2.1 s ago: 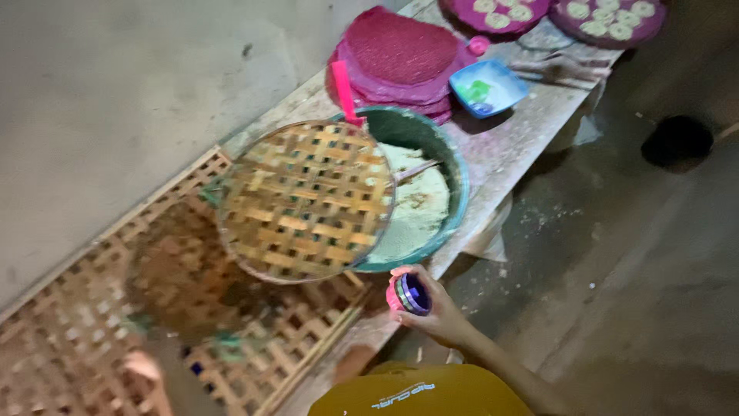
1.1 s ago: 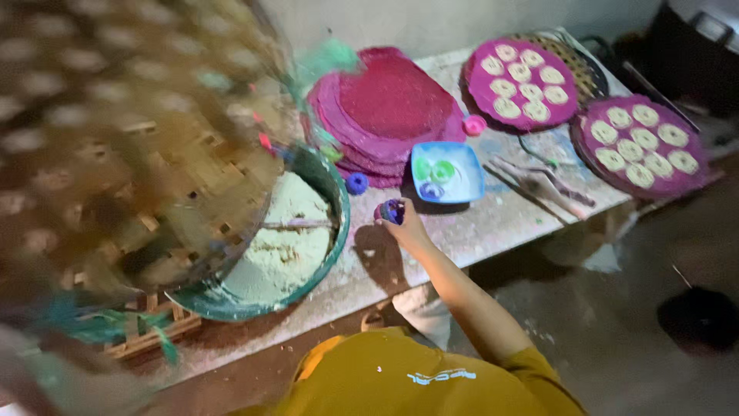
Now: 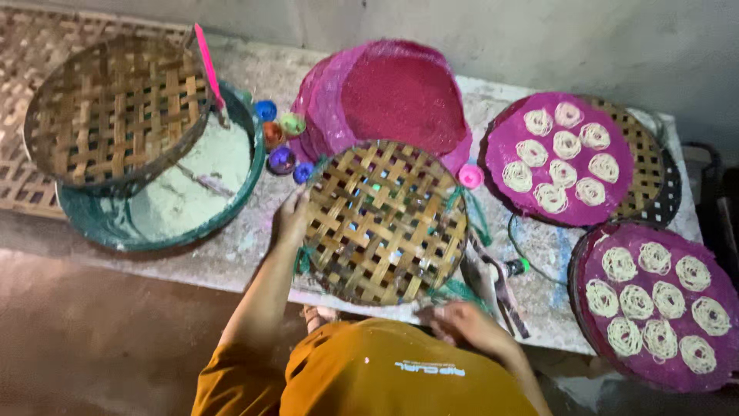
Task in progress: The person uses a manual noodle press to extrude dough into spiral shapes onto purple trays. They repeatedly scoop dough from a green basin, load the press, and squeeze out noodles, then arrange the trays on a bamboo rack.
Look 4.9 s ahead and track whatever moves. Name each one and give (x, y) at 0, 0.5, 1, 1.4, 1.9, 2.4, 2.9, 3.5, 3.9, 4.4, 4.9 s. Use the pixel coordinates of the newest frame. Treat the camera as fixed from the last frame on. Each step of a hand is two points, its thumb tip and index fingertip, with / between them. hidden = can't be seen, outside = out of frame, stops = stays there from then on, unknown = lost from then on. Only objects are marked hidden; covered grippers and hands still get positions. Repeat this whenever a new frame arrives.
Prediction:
round bamboo tray with green cord handles: (385, 223) (372, 212) (371, 219) (375, 232) (375, 232) (383, 220) (393, 206) stops
dark red round mesh liner: (400, 102) (400, 101) (420, 65) (401, 183) (380, 227) (392, 203) stops
noodle press barrel with wooden handles: (497, 283) (497, 283) (497, 283) (497, 283) (497, 283) (528, 298) (378, 258) (359, 235) (356, 230) (371, 209) (385, 182)
wooden T-shaped press plunger: (483, 277) (483, 277) (483, 277) (483, 277) (483, 277) (531, 292) (393, 232) (365, 217) (361, 211) (374, 197) (397, 174)
left hand: (307, 188)/(308, 178) (302, 209)/(308, 196) (308, 236)/(296, 215) (312, 213)/(319, 205) (314, 237)/(301, 203) (323, 226)/(315, 206) (301, 170)/(342, 168) (280, 176)/(298, 191) (276, 170)/(295, 184) (320, 180)/(343, 181) (333, 236)/(334, 199)
right hand: (440, 301)/(433, 307) (439, 127)/(453, 143) (450, 75)/(464, 63) (454, 235)/(464, 214) (450, 304)/(455, 293) (542, 345)/(562, 326) (432, 263)/(419, 283) (387, 229)/(412, 255) (384, 223)/(406, 246) (392, 213)/(400, 221) (404, 202)/(407, 203)

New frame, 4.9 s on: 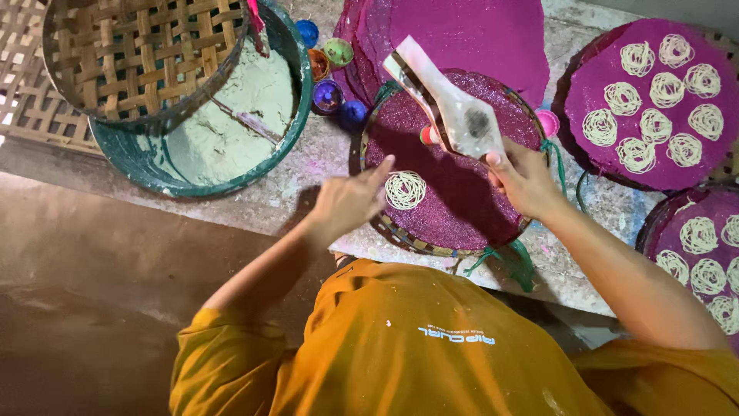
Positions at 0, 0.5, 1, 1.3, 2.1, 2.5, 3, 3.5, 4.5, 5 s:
round woven bamboo tray: (144, 40) (144, 40) (144, 40) (144, 40) outside outside outside stops
noodle press barrel with wooden handles: (451, 129) (419, 308) (98, 193) (111, 165) (53, 183) (49, 179) (71, 128) (66, 119) (66, 86) (140, 112)
wooden T-shaped press plunger: (473, 122) (473, 327) (308, 207) (147, 81) (87, 119) (79, 114) (87, 58) (84, 52) (122, 20) (225, 74)
flat wooden dough scraper: (247, 121) (247, 121) (247, 121) (247, 121) (247, 121) (247, 121) (247, 83) (179, 79) (155, 69) (121, 95)
left hand: (389, 190)/(393, 147) (438, 301)/(441, 275) (198, 221)/(220, 215) (146, 181)/(170, 172) (111, 183)/(114, 171) (108, 180)/(110, 169) (128, 122)/(113, 109) (120, 107)/(102, 93) (126, 84)/(86, 52) (185, 122)/(175, 95)
right hand: (481, 157)/(477, 156) (511, 322)/(492, 246) (344, 202)/(346, 172) (180, 48)/(131, 1) outside outside (268, 100)/(278, 97) (204, 84)/(207, 82) (211, 76)/(216, 78) (156, 113)/(150, 96)

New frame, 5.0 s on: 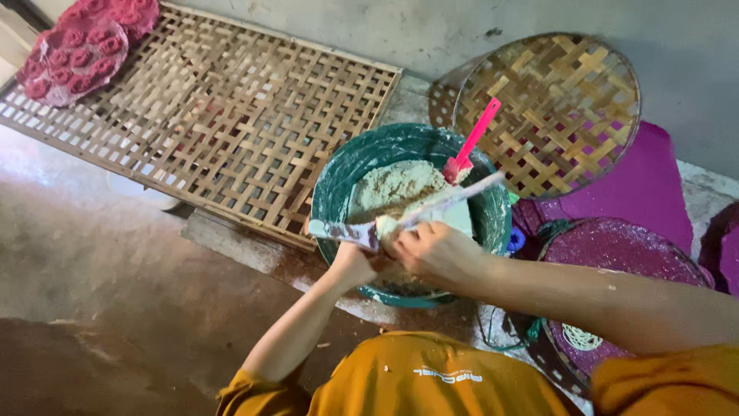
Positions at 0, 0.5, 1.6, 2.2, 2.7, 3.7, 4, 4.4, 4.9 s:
noodle press barrel with wooden handles: (379, 235) (360, 199) (355, 221) (351, 224) (377, 231) (309, 178) (405, 236) (573, 344) outside
wooden T-shaped press plunger: (436, 208) (384, 147) (406, 166) (403, 193) (425, 198) (326, 123) (465, 171) outside outside
flat wooden dough scraper: (398, 231) (389, 219) (413, 222) (405, 228) (395, 237) (385, 242) (386, 251) (386, 263) (387, 278)
left hand: (396, 242)/(389, 218) (371, 200)/(365, 176) (384, 229)/(370, 188) (378, 240)/(377, 215) (390, 243)/(387, 209) (330, 186)/(315, 163) (425, 269)/(429, 242) (595, 376)/(596, 345) outside
right hand: (409, 244)/(408, 230) (415, 244)/(404, 216) (448, 226)/(443, 223) (460, 245)/(442, 234) (418, 247)/(417, 240) (412, 264)/(398, 237) (526, 223)/(502, 160) outside outside

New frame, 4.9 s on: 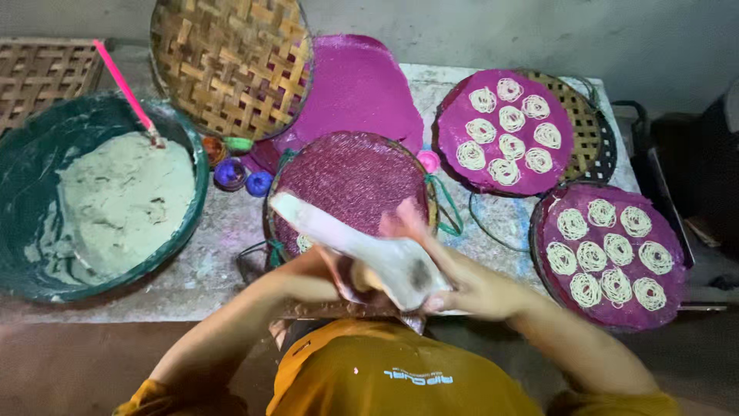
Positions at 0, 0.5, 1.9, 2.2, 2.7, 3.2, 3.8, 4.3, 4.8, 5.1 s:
noodle press barrel with wooden handles: (358, 277) (404, 219) (315, 220) (311, 212) (321, 203) (343, 190) (314, 171) (307, 168) (323, 159) (333, 150)
wooden T-shaped press plunger: (402, 270) (447, 234) (339, 207) (331, 201) (342, 195) (367, 188) (329, 161) (322, 157) (337, 151) (347, 144)
left hand: (376, 299)/(390, 266) (294, 175)/(280, 153) (244, 159)/(265, 157) (243, 146)/(259, 148) (260, 144)/(294, 154) (301, 237)/(297, 197) (231, 111)/(247, 120) (233, 106)/(248, 115) (261, 109)/(291, 114) (293, 155)/(306, 143)
right hand: (422, 309)/(402, 236) (426, 303)/(410, 261) (363, 223)/(375, 263) (355, 217)/(372, 252) (359, 210)/(369, 233) (380, 206)/(374, 219) (355, 176)/(367, 204) (342, 168)/(359, 197) (353, 159)/(356, 174) (360, 155)/(366, 173)

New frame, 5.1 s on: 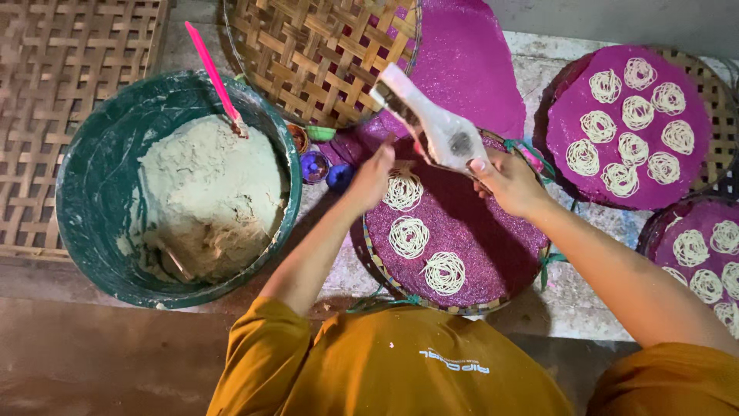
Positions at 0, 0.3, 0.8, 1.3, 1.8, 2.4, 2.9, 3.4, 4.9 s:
noodle press barrel with wooden handles: (439, 148) (459, 149) (450, 143) (447, 140) (467, 135) (495, 135) (493, 150) (490, 148) (449, 264)
wooden T-shaped press plunger: (457, 142) (481, 144) (469, 134) (465, 130) (486, 128) (515, 129) (512, 145) (508, 141) (509, 294)
left hand: (390, 150)/(400, 132) (390, 155)/(396, 121) (380, 58)/(399, 81) (381, 53)/(402, 76) (404, 68)/(440, 77) (433, 139)/(424, 117) (437, 56)/(456, 88) (438, 56)/(454, 85) (511, 310)/(518, 305)
right hand: (476, 160)/(473, 175) (499, 165)/(486, 183) (487, 150)/(491, 177) (486, 144)/(483, 162) (504, 144)/(500, 162) (533, 153)/(520, 171) (530, 162)/(527, 163) (530, 157)/(522, 159) (543, 325)/(572, 260)

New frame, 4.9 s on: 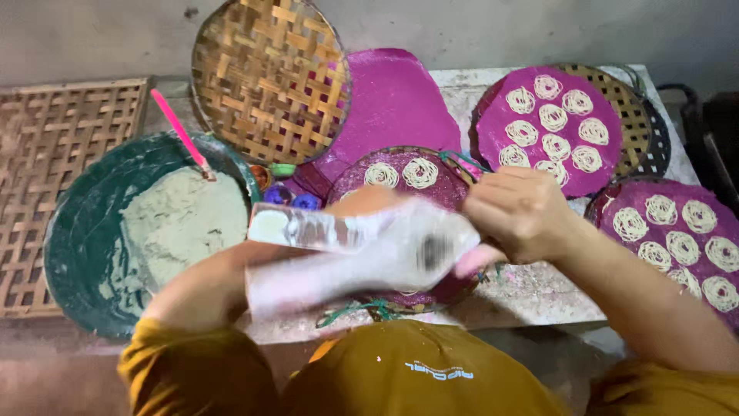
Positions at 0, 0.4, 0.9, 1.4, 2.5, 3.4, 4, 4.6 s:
noodle press barrel with wooden handles: (375, 237) (336, 368) (204, 305) (53, 280) (76, 270) (37, 268) (181, 258) (124, 211)
wooden T-shaped press plunger: (425, 251) (364, 372) (222, 235) (25, 220) (46, 214) (16, 212) (212, 204) (91, 151)
flat wooden dough scraper: (152, 291) (152, 291) (154, 277) (156, 265) (195, 267) (176, 255) (159, 261) (173, 234)
left hand: (432, 266)/(438, 262) (335, 349)/(339, 338) (183, 299)/(207, 291) (77, 258)/(45, 255) (95, 254)/(66, 249) (66, 247)/(32, 240) (201, 258)/(194, 249) (136, 212)/(76, 188)
right hand: (454, 271)/(469, 214) (396, 369)/(408, 341) (249, 175)/(230, 185) (167, 261)/(171, 250) (204, 266)/(212, 265) (193, 247)/(198, 243) (213, 247)/(193, 240) (237, 228)/(209, 211)

